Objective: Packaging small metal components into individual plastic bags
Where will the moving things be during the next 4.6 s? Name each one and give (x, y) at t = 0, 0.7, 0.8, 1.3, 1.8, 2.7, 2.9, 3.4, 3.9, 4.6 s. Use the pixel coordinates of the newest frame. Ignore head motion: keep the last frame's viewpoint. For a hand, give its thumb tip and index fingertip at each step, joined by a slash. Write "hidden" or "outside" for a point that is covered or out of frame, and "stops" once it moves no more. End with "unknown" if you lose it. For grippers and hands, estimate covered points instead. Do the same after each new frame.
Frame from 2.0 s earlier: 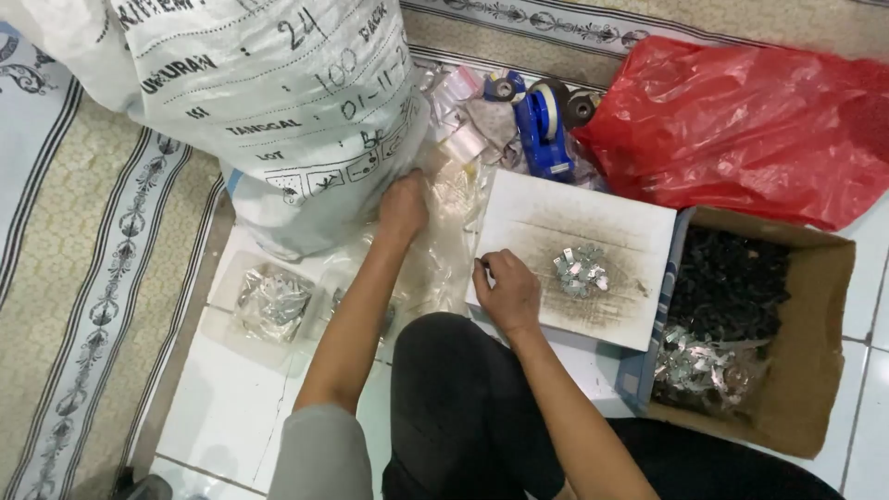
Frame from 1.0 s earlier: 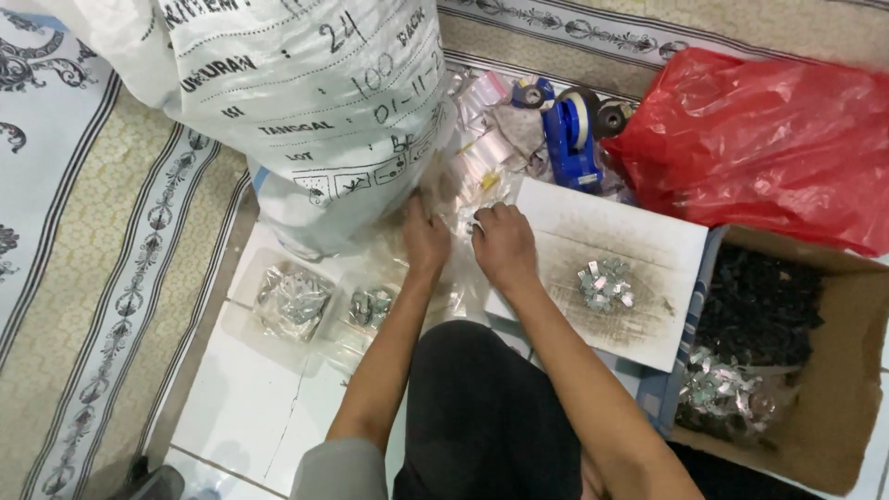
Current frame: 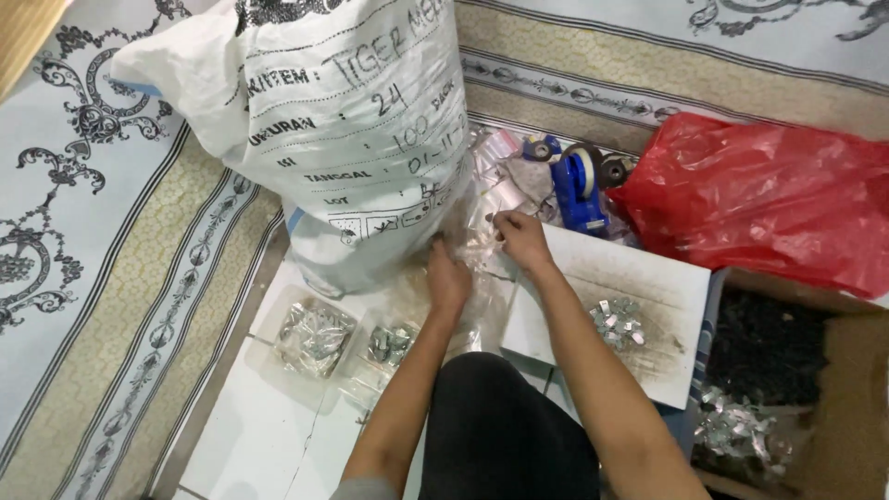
small clear plastic bag: (481, 242) (619, 381) (650, 424) (645, 490) (655, 496) (635, 386) (636, 384) (634, 383) (635, 389) (595, 353)
left hand: (456, 261)/(441, 239) (610, 374)/(605, 348) (673, 445)/(653, 415) (652, 478)/(646, 461) (645, 493)/(638, 484) (649, 415)/(657, 371) (654, 403)/(652, 362) (653, 404)/(648, 356) (651, 402)/(656, 366) (619, 359)/(607, 324)
right hand: (496, 217)/(493, 220) (635, 385)/(635, 392) (648, 408)/(638, 411) outside/(653, 487) outside/(671, 494) (658, 383)/(653, 371) (664, 383)/(657, 371) (659, 380)/(657, 371) (660, 390)/(670, 370) (623, 343)/(619, 318)

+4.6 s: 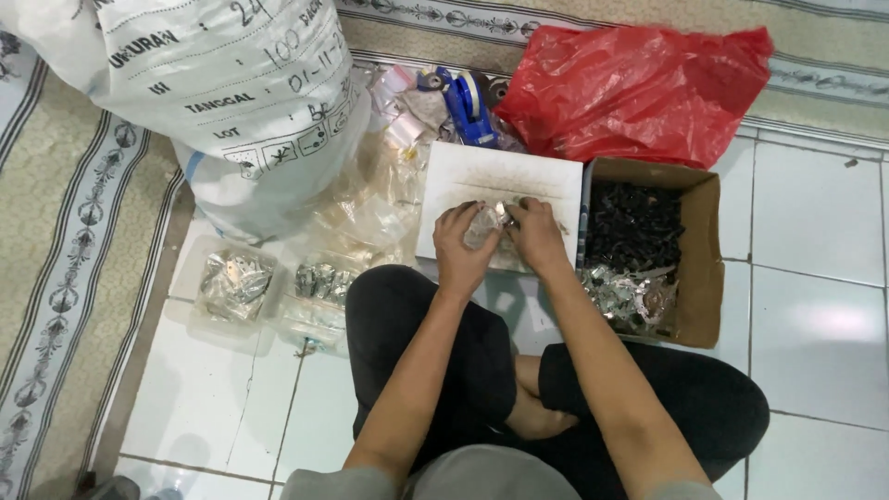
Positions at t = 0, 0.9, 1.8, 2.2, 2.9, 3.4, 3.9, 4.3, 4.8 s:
pile of small silver metal pieces: (503, 214) (514, 216) (514, 216) (514, 216) (502, 221) (514, 226) (488, 229) (490, 226) (493, 221)
right hand: (512, 230)/(506, 209) (527, 203)/(535, 188) (498, 221)/(497, 209) (525, 210)/(529, 198) (510, 213)/(505, 199) (525, 221)/(518, 202) (501, 217)/(493, 204) (506, 209)/(497, 198) (501, 207)/(501, 193)

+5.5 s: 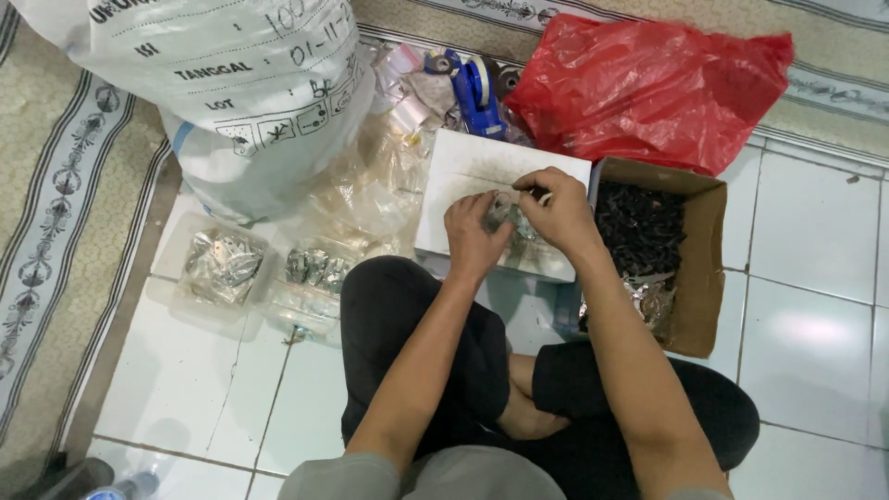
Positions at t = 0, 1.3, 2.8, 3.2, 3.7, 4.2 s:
right hand: (523, 196)/(518, 186) (524, 232)/(516, 221) (519, 236)/(507, 228) (531, 212)/(536, 201) (511, 205)/(509, 193) (533, 204)/(534, 192)

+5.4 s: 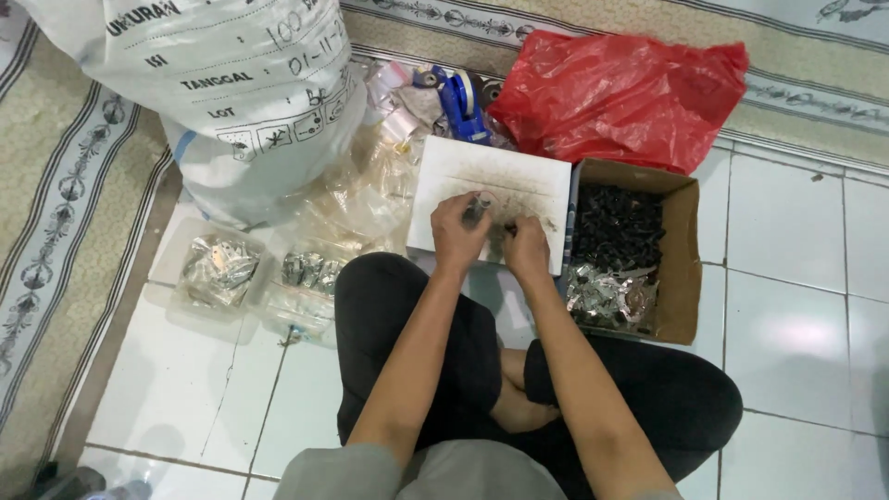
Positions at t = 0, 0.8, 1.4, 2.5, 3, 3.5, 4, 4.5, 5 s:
small clear plastic bag: (475, 211) (482, 214) (492, 215) (523, 272) (523, 251) (502, 212) (508, 221) (499, 220) (500, 208)
pile of small silver metal pieces: (474, 214) (481, 217) (492, 217) (522, 275) (523, 251) (503, 212) (508, 222) (499, 220) (500, 208)
left hand: (491, 210)/(481, 194) (492, 219)/(485, 199) (482, 209)/(488, 204) (529, 292)/(536, 286) (521, 253)/(520, 244) (486, 215)/(480, 212) (499, 242)/(504, 206) (495, 228)/(478, 198) (488, 200)/(468, 189)
right hand: (511, 235)/(512, 227) (494, 201)/(492, 197) (504, 208)/(508, 190) (541, 290)/(539, 285) (538, 280)/(541, 266) (527, 210)/(535, 204) (529, 235)/(529, 205) (529, 230)/(537, 203) (515, 202)/(521, 196)

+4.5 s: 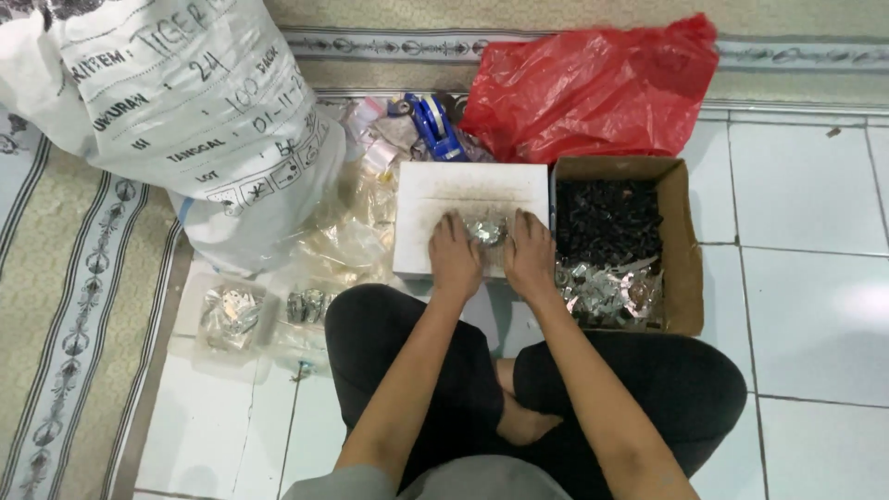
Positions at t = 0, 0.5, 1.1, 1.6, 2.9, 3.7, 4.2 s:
small clear plastic bag: (486, 231) (487, 219) (331, 271) (303, 305) stops
pile of small silver metal pieces: (486, 231) (487, 219) (331, 271) (303, 305) stops
left hand: (475, 241)/(455, 214) (466, 215)/(448, 207) (303, 289)/(292, 278) (323, 269)/(307, 254) (575, 262)/(585, 258) (561, 251)/(569, 245) (569, 260)/(576, 254)
right hand: (511, 238)/(516, 210) (494, 212)/(501, 205) (324, 265)/(322, 252) (476, 238)/(476, 223) (622, 288)/(619, 278) (563, 276)/(558, 273) (566, 274)/(562, 269)

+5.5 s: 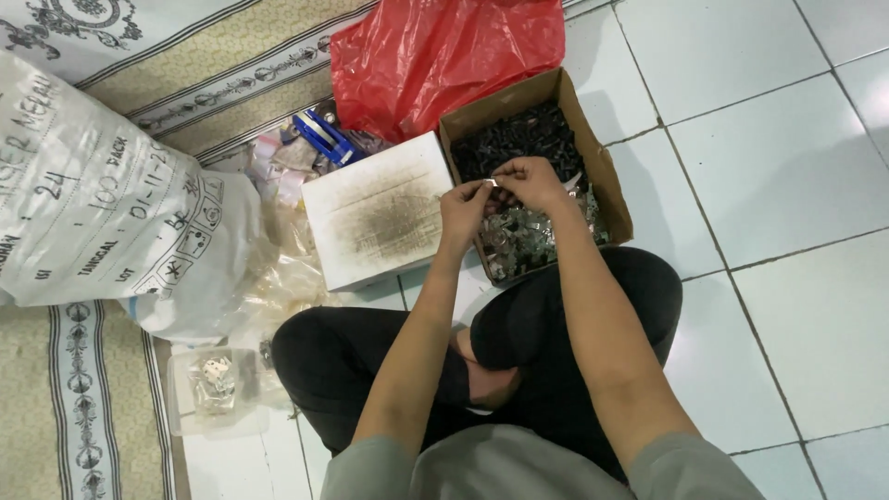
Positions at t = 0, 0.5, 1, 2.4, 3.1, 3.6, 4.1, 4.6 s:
handful of small silver metal pieces: (490, 183) (477, 185) (463, 213) (514, 198) (517, 192) (490, 193) (466, 222) (479, 213)
left hand: (491, 182)/(489, 183) (480, 179)/(478, 181) (458, 209)/(461, 201) (506, 190)/(510, 185) (513, 194)/(518, 192) (488, 184)/(490, 181) (463, 210)/(467, 204) (475, 206)/(480, 198)
right hand: (498, 178)/(496, 174) (521, 235)/(530, 227) (531, 237)/(530, 234) (527, 189)/(519, 178) (517, 178)/(518, 168) (565, 194)/(558, 190) (521, 240)/(525, 226) (512, 211)/(517, 202)

